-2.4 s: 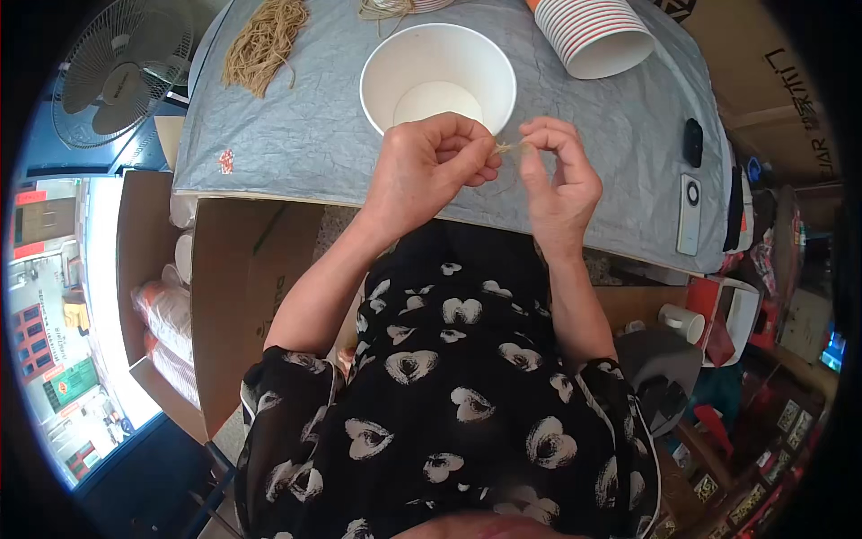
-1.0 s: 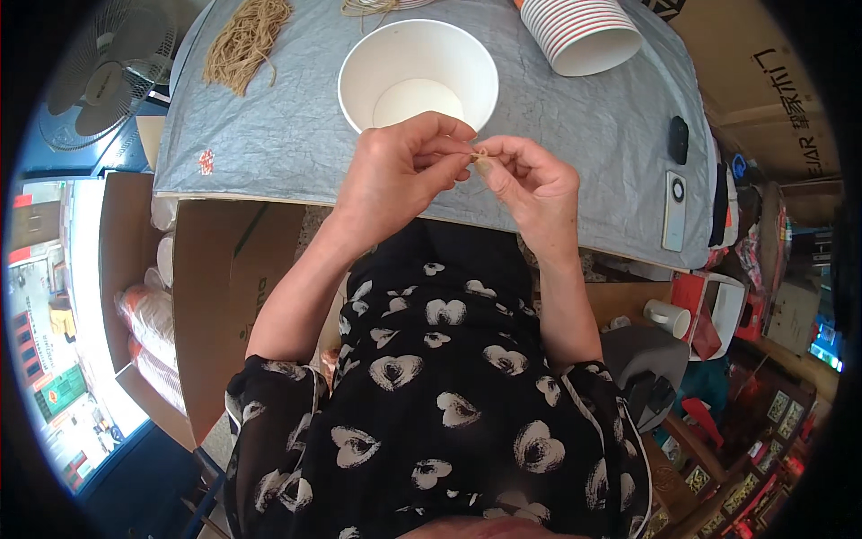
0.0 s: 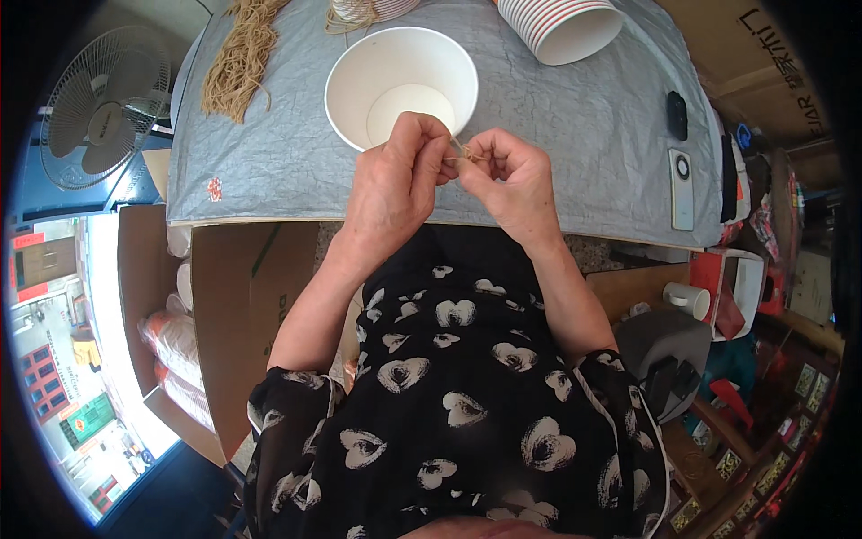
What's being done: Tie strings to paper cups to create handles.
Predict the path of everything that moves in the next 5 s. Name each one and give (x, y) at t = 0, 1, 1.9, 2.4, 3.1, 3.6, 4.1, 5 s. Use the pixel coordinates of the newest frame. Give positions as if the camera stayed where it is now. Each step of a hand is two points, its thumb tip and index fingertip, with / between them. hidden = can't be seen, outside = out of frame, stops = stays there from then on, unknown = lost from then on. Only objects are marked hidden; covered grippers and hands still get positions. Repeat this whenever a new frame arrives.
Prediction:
short piece of jute twine: (457, 151) (456, 134) (449, 141) (461, 159) (449, 156) (474, 134) (495, 137) (475, 119)
left hand: (444, 144)/(442, 144) (441, 137)/(436, 136) (439, 132)/(436, 134) (443, 137)/(441, 138) (434, 131)/(432, 131) (460, 132)/(464, 120) (482, 115)/(497, 136) (459, 118)/(460, 137)
right hand: (462, 164)/(468, 164) (467, 155)/(469, 121) (456, 168)/(462, 144) (482, 177)/(483, 177) (455, 179)/(452, 174) (489, 127)/(471, 132) (507, 129)/(501, 127) (487, 118)/(484, 127)

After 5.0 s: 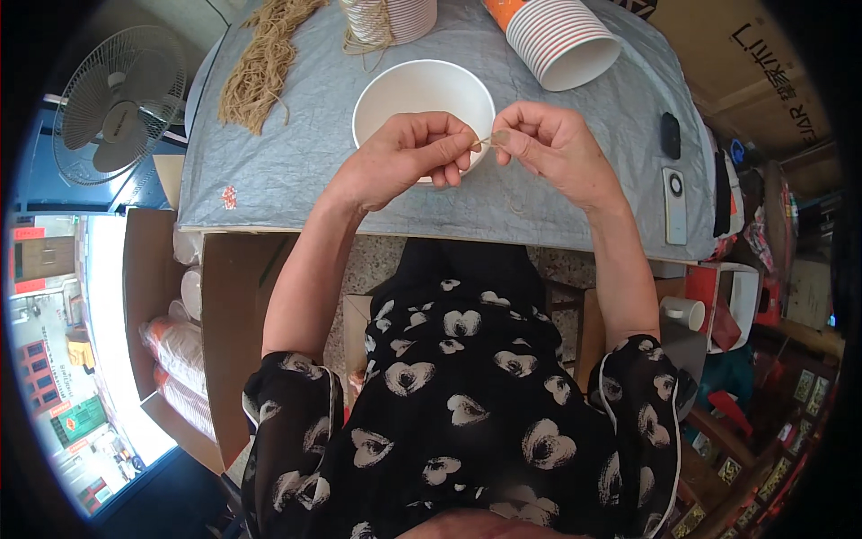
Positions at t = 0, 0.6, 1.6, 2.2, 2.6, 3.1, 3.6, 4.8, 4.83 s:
short piece of jute twine: (485, 140) (478, 137) (467, 162) (470, 171) (469, 170) (468, 172) (468, 174) stops
left hand: (472, 139)/(471, 156) (461, 144)/(465, 147) (447, 170)/(451, 167) (455, 183)/(457, 169) (452, 182)/(450, 174) (447, 178)/(452, 177) (454, 182)/(456, 174) stops
right hand: (496, 140)/(493, 148) (491, 134)/(490, 135) (479, 151)/(481, 158) (480, 151)/(469, 158) (488, 151)/(482, 167) (483, 153)/(480, 159) (481, 146)/(471, 152) (465, 163)/(465, 176) (465, 162)/(466, 176)

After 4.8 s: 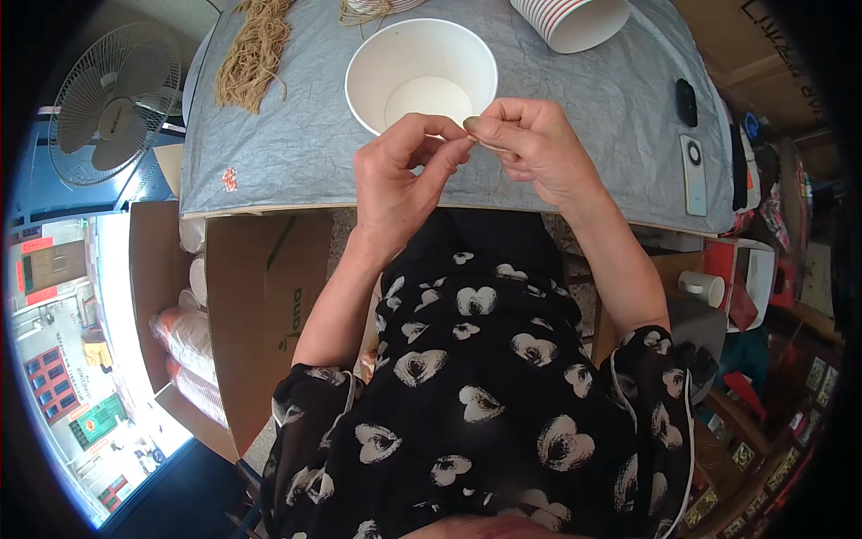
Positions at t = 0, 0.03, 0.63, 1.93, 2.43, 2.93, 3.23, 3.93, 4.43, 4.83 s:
left hand: (465, 147)/(458, 137) (465, 146)/(459, 135) (449, 126)/(448, 120) (467, 138)/(467, 131) (469, 143)/(471, 137) stops
right hand: (473, 123)/(475, 138) (474, 123)/(475, 138) (494, 140)/(489, 124) (483, 133)/(481, 136) (494, 122)/(485, 133) (487, 137)/(478, 136) (484, 145)/(479, 143) (489, 135)/(474, 139) (493, 137)/(482, 135) (494, 139)/(483, 141)

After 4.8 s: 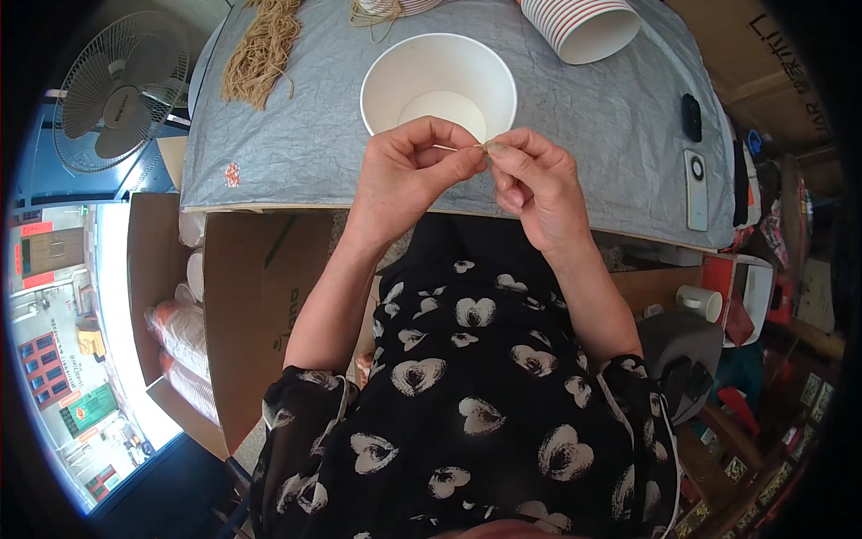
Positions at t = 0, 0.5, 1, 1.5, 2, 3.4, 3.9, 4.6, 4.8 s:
short piece of jute twine: (485, 147) (480, 151) (484, 153) (481, 151) (483, 152) (495, 146) (492, 155) (497, 157) (506, 155)
left hand: (475, 153)/(472, 146) (471, 157)/(471, 148) (471, 154)/(469, 146) (472, 156)/(472, 147) (474, 155)/(474, 147) (477, 150)/(481, 146) (481, 146)/(487, 148) (489, 163)/(482, 138) (492, 161)/(484, 138)
right hand: (501, 147)/(490, 148) (492, 145)/(482, 148) (500, 144)/(490, 146) (494, 148)/(487, 151) (494, 148)/(486, 147) (512, 137)/(509, 124) (501, 158)/(508, 146) (507, 159)/(507, 150) (520, 148)/(515, 145)

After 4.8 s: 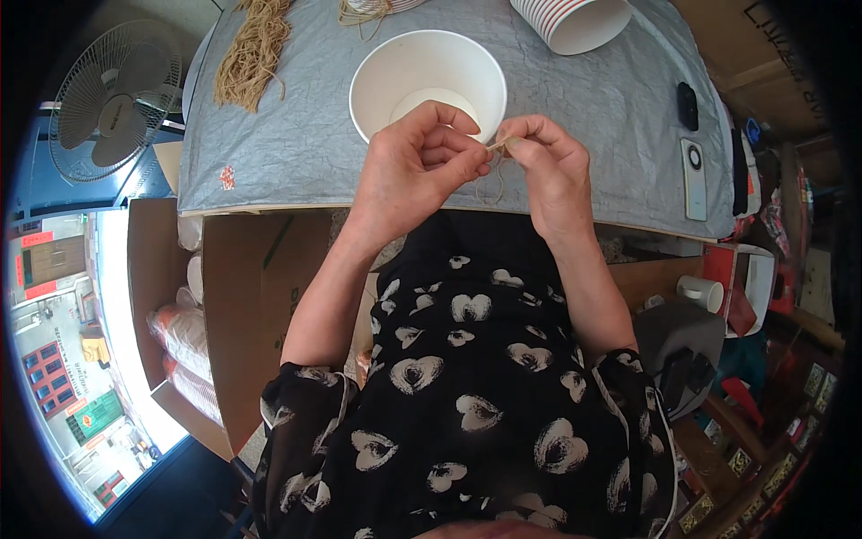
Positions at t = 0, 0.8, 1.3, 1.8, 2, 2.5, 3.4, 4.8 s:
short piece of jute twine: (496, 148) (495, 151) (495, 149) (484, 128) (483, 87) (507, 103) (483, 82) (496, 76)
left hand: (481, 155)/(472, 132) (479, 149)/(474, 132) (470, 141)/(467, 126) (467, 122)/(463, 108) (449, 98)/(444, 86) (495, 103)/(490, 87) (462, 85)/(469, 89) (451, 89)/(454, 89)
right hand: (510, 141)/(504, 138) (516, 132)/(511, 121) (559, 130)/(549, 134) (495, 128)/(486, 127) (510, 83)/(502, 84) (522, 95)/(503, 91) (490, 77)/(482, 75) (545, 78)/(542, 70)

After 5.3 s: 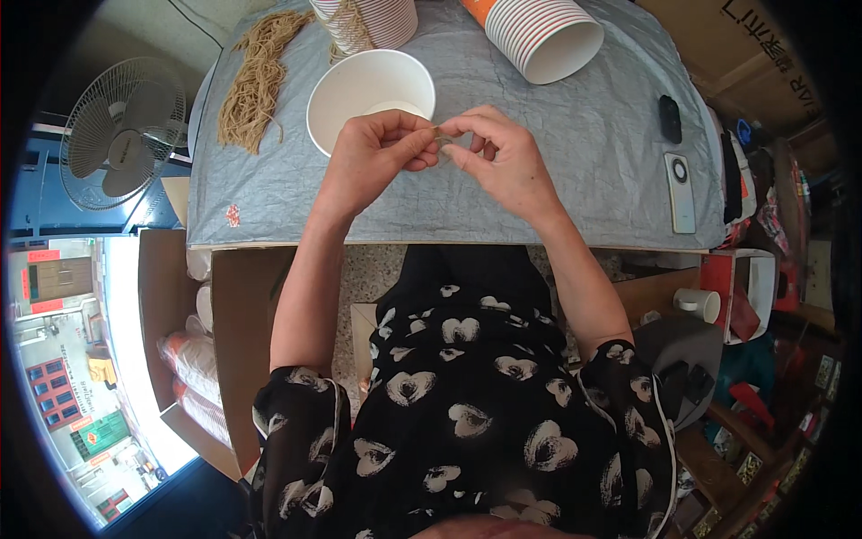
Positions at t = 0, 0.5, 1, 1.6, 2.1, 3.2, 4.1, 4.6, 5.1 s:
short piece of jute twine: (442, 136) (450, 144) (470, 132) (473, 127) (458, 134) (443, 136) (450, 147) (453, 150) (458, 155)
left hand: (428, 132)/(433, 132) (429, 131)/(434, 131) (453, 121)/(458, 125) (453, 127)/(463, 130) (445, 146)/(448, 138) (428, 139)/(431, 137) (436, 142)/(442, 142) (444, 147)/(447, 141) (450, 159)/(451, 149)
right hand: (451, 150)/(448, 137) (471, 153)/(466, 153) (481, 126)/(472, 132) (494, 118)/(494, 125) (468, 117)/(460, 121) (456, 127)/(451, 134) (460, 159)/(459, 148) (465, 160)/(463, 157) (464, 157)/(460, 156)

